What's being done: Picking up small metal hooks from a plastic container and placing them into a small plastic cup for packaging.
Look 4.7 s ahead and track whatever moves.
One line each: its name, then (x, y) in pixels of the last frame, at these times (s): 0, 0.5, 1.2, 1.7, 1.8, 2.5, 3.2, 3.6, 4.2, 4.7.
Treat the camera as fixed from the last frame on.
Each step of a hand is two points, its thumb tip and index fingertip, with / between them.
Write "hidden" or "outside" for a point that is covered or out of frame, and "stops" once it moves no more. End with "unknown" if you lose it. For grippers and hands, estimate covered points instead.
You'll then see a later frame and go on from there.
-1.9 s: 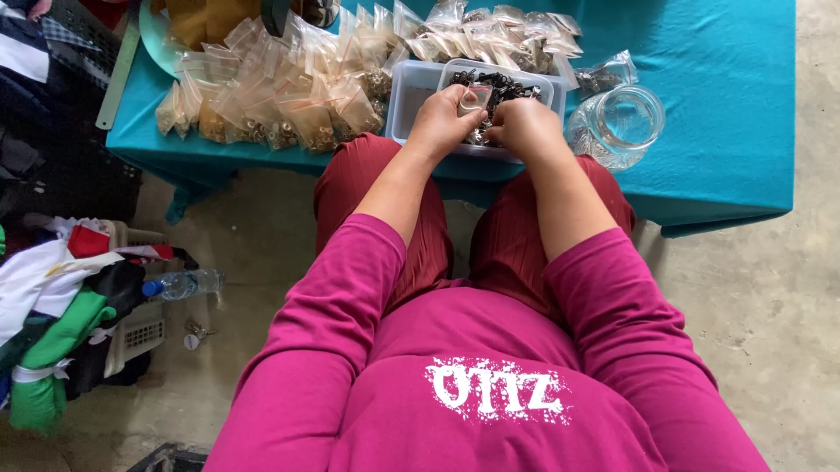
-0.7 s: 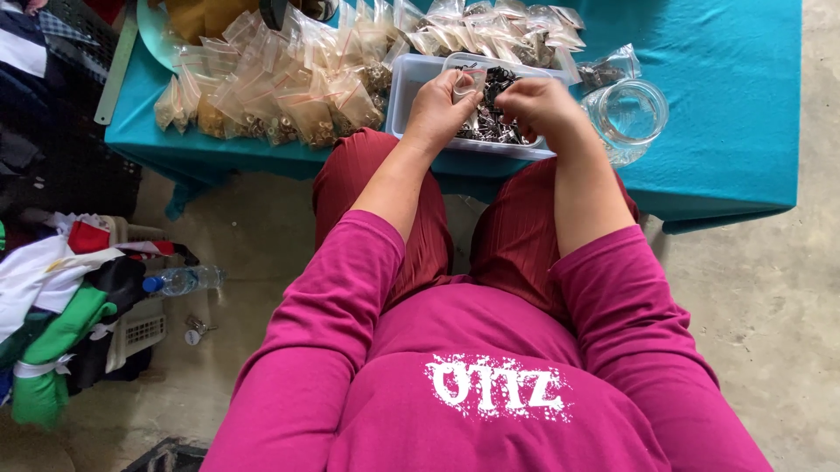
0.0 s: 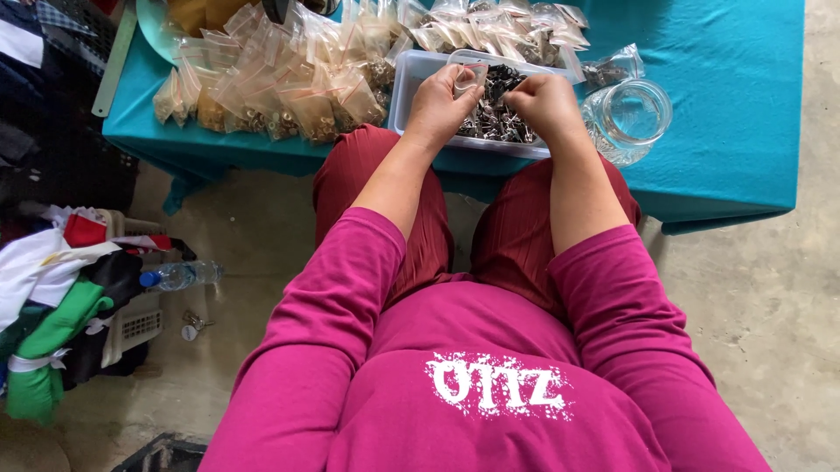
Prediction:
small clear zip bag: (470, 79) (471, 79) (470, 80) (470, 80) (470, 79) (468, 78) (458, 70) (455, 69) (457, 67) (475, 78)
handful of small metal hooks: hidden hidden hidden (540, 101) (535, 113) hidden hidden hidden hidden (564, 74)
left hand: (480, 88)/(472, 83) (480, 88)/(473, 81) (480, 88)/(472, 83) (479, 88)/(472, 84) (479, 88)/(472, 84) (481, 80)/(472, 81) (468, 73)/(463, 66) (465, 71)/(459, 65) (467, 70)/(461, 64) (485, 84)/(481, 72)
right hand: (504, 95)/(509, 102) (490, 137)/(494, 134) (504, 87)/(508, 103) (534, 55)/(532, 79) (516, 76)/(520, 88) (476, 132)/(472, 126) (464, 134)/(461, 131) (462, 141)/(463, 135) (485, 107)/(480, 106) (599, 24)/(571, 43)

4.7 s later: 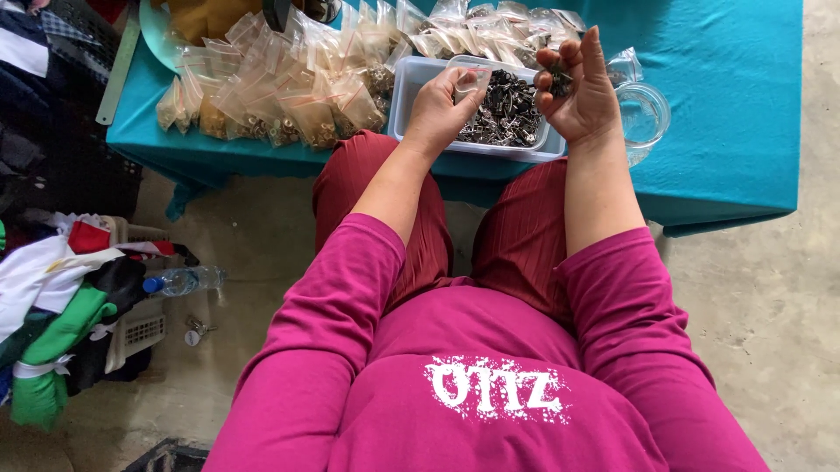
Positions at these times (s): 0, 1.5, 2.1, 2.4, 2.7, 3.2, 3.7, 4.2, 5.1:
small clear zip bag: (472, 85) (476, 88) (477, 88) (481, 89) (481, 92) (484, 97) stops
handful of small metal hooks: (560, 81) (531, 102) hidden hidden hidden (492, 79) (534, 89) (539, 86) (527, 100)
left hand: (482, 91)/(478, 79) (484, 97)/(482, 83) (485, 97)/(481, 83) (487, 100)/(485, 86) (488, 104)/(485, 82) (493, 112)/(486, 86) stops
right hand: (595, 32)/(568, 50) (515, 68)/(523, 75) (538, 96)/(532, 95) (536, 118)/(523, 120) (523, 92)/(522, 96) (497, 82)/(498, 76) (531, 75)/(528, 56) (539, 77)/(532, 59) (521, 70)/(520, 62)

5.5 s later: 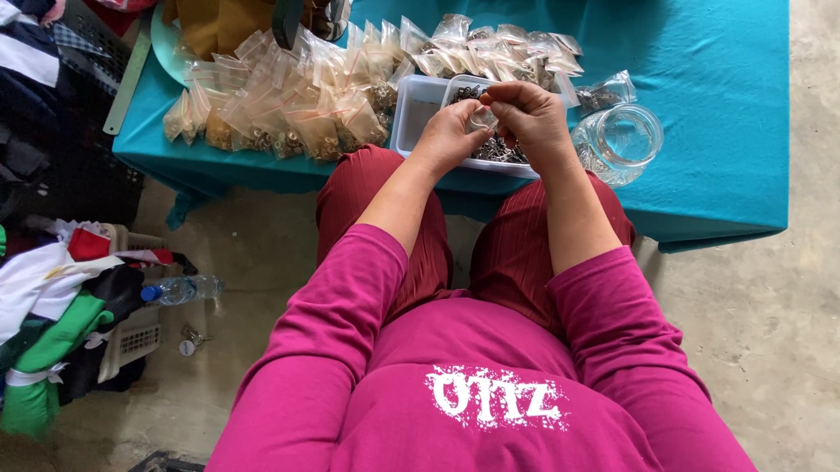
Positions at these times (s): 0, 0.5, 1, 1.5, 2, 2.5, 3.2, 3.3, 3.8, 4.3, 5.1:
small clear zip bag: (482, 119) (482, 110) (484, 115) (480, 117) (482, 116) (497, 112) (493, 147) (489, 138) (476, 123) (493, 125) (492, 130)
handful of small metal hooks: (529, 115) (535, 110) (529, 115) hidden hidden hidden hidden hidden (538, 145) (545, 136) hidden
left hand: (490, 131)/(487, 107) (490, 123)/(490, 101) (491, 129)/(490, 108) (499, 124)/(491, 106) (487, 135)/(489, 108) (467, 110)/(470, 85) (494, 180)/(494, 166) (493, 170)/(491, 157) (492, 148)/(485, 138) (495, 144)/(494, 128) (496, 147)/(493, 132)
right hand: (491, 105)/(489, 92) (537, 104)/(538, 81) (526, 81)/(521, 82) (491, 103)/(483, 96) (503, 95)/(504, 97) (517, 98)/(513, 99) (507, 123)/(503, 118) (529, 107)/(526, 102) (538, 109)/(542, 114) (549, 103)/(550, 100) (509, 115)/(502, 115)

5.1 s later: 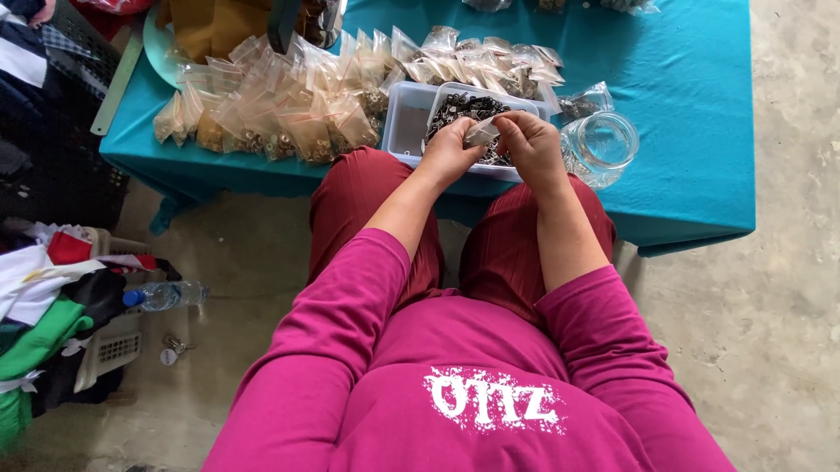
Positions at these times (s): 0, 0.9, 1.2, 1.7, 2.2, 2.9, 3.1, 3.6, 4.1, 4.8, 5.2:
small clear zip bag: (482, 132) (483, 130) (484, 131) (482, 131) (469, 111) (494, 136) (493, 141) (496, 140) (482, 122) (484, 133) (483, 132)
handful of small metal hooks: hidden (534, 139) (533, 136) (532, 131) (531, 126) hidden hidden hidden (529, 133) (490, 125) (503, 121)
left hand: (486, 149)/(482, 135) (482, 148)/(479, 133) (483, 147)/(480, 135) (485, 149)/(482, 134) (489, 124)/(482, 121) (511, 155)/(508, 124) (509, 157)/(510, 125) (505, 161)/(510, 124) (494, 130)/(489, 105) (495, 150)/(491, 116) (491, 150)/(488, 116)
right hand: (499, 117)/(492, 117) (533, 110)/(528, 104) (513, 115)/(518, 108) (500, 117)/(497, 115) (529, 133)/(531, 106) (517, 113)/(510, 115) (509, 120)/(503, 124) (507, 113)/(501, 116) (529, 134)/(532, 105) (496, 127)/(494, 116) (500, 119)/(501, 112)

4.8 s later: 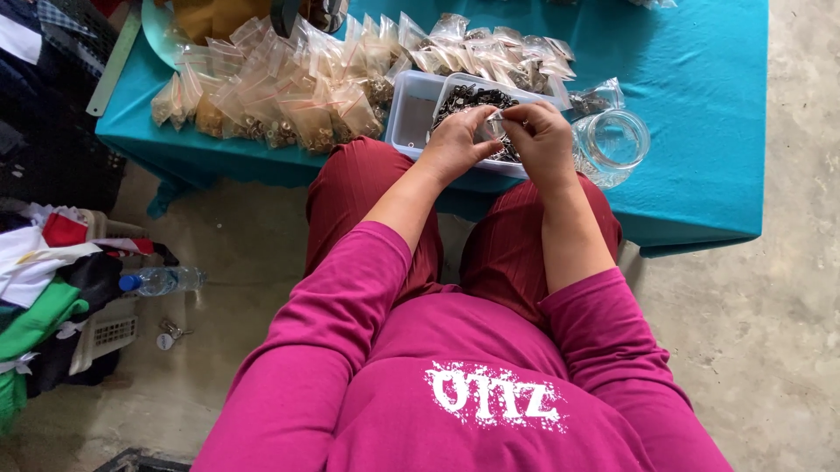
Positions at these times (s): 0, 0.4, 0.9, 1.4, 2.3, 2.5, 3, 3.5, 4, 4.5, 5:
small clear zip bag: (491, 127) (490, 126) (493, 127) (491, 129) (486, 119) (490, 117) (469, 94) stops
handful of small metal hooks: (497, 119) (512, 115) (530, 110) hidden hidden hidden hidden hidden hidden hidden hidden
left hand: (501, 145)/(499, 109) (498, 145)/(496, 110) (498, 145)/(496, 112) (497, 145)/(494, 111) (488, 142)/(499, 109) (491, 136)/(501, 119) (484, 114)/(482, 87) (480, 111)/(478, 89) (480, 110)/(473, 78) (481, 112)/(480, 89) (480, 111)/(478, 90)
right hand: (504, 121)/(503, 110) (509, 114)/(509, 106) (529, 120)/(525, 98) (506, 113)/(502, 79) (488, 116)/(493, 114) (499, 109)/(508, 113) (543, 116)/(535, 109) (540, 124)/(519, 112) (506, 127)/(505, 122) (559, 87)/(568, 73) (515, 126)/(504, 123)

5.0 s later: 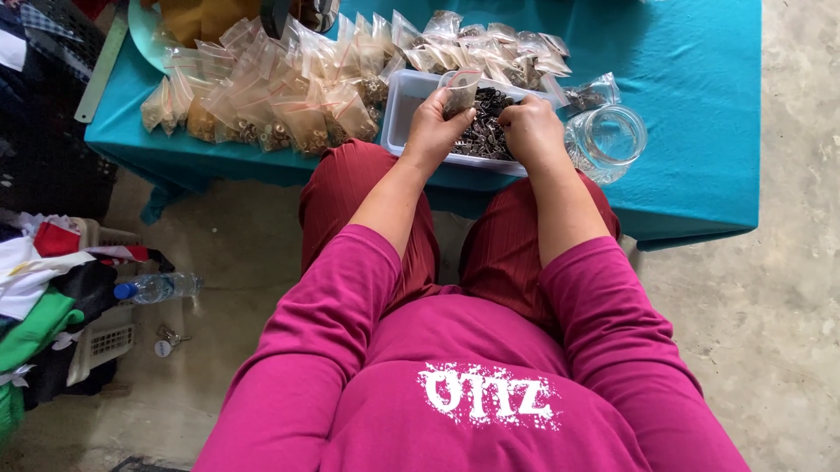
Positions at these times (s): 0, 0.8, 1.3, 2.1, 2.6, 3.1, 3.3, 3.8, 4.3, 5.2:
small clear zip bag: (461, 93) (459, 92) (460, 95) (463, 94) (474, 108) (476, 116) (474, 120) (479, 117) (479, 119) (478, 124)
left hand: (475, 110)/(472, 90) (472, 110)/(469, 89) (473, 113)/(469, 87) (480, 109)/(474, 76) (480, 127)/(476, 113) (478, 135)/(474, 120) (479, 137)/(476, 122) (485, 138)/(484, 120) (492, 143)/(491, 113) (488, 145)/(483, 118)
right hand: (510, 124)/(499, 122) (504, 111)/(498, 114) (571, 72)/(565, 71) (523, 146)/(507, 140) (526, 92)/(523, 87) (502, 103)/(497, 99) (495, 108)/(492, 105) (502, 115)/(496, 106) (538, 95)/(540, 84) (501, 122)/(496, 111)

